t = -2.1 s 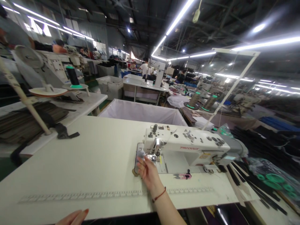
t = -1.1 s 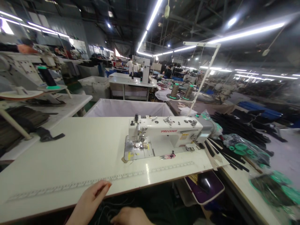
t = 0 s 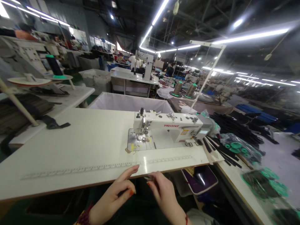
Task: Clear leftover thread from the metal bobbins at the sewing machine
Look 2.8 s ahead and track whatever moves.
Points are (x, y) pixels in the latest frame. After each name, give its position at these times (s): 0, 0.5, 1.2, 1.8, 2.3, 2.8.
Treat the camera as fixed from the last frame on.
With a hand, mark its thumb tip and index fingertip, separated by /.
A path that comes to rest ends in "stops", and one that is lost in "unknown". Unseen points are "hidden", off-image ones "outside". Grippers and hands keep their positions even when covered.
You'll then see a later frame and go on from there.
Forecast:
pink-handled thread snips: (149, 179) (144, 177) (152, 159) (150, 157) (148, 162) (150, 164)
left hand: (132, 190)/(133, 197) (135, 185)/(136, 192) (66, 216)/(58, 221) unknown
right hand: (151, 181)/(149, 176) (145, 177)/(142, 176) (144, 156)/(144, 161) (140, 157)/(142, 160) (139, 159)/(140, 163) (146, 159)/(147, 166)

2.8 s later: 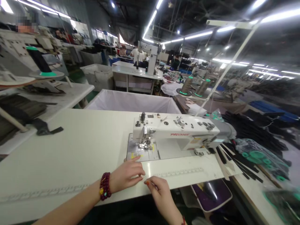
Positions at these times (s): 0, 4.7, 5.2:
pink-handled thread snips: (153, 184) (180, 157) (180, 157)

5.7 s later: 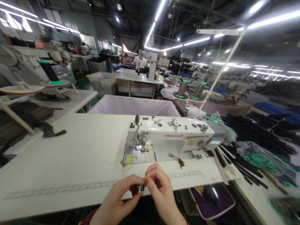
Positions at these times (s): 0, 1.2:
round metal bobbin: (139, 189) (132, 198)
left hand: (138, 191)/(144, 184) (131, 202)/(138, 205)
right hand: (147, 178)/(146, 183) (210, 209)/(210, 211)

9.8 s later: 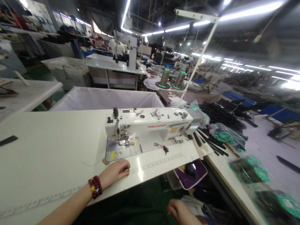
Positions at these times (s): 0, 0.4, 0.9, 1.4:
round metal bobbin: (127, 169) (125, 163) stops
length of grey leftover thread: hidden (141, 194) (75, 222) hidden
left hand: (129, 171)/(130, 168) (135, 200)/(154, 187) (28, 216)/(33, 222) unknown
right hand: (166, 202)/(167, 210) (146, 184)/(146, 196) (113, 221)/outside unknown

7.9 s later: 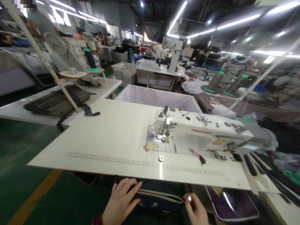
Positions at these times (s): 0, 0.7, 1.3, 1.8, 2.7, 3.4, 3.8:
navy zippered pouch: (157, 199) (154, 201) (150, 201) (156, 196) (152, 199) (151, 201) (152, 202)
left hand: (137, 196)/(143, 185) (145, 209)/(150, 208) (138, 200)/(143, 195) (149, 202)/(151, 208) (142, 203)/(148, 192) (148, 217)/(150, 219) (145, 217)/(146, 215)
right hand: (186, 198)/(185, 201) (167, 200)/(166, 200) (157, 201)/(156, 203) (153, 205)/(153, 206) (159, 194)/(159, 197) (160, 202)/(157, 190) (162, 205)/(159, 196)

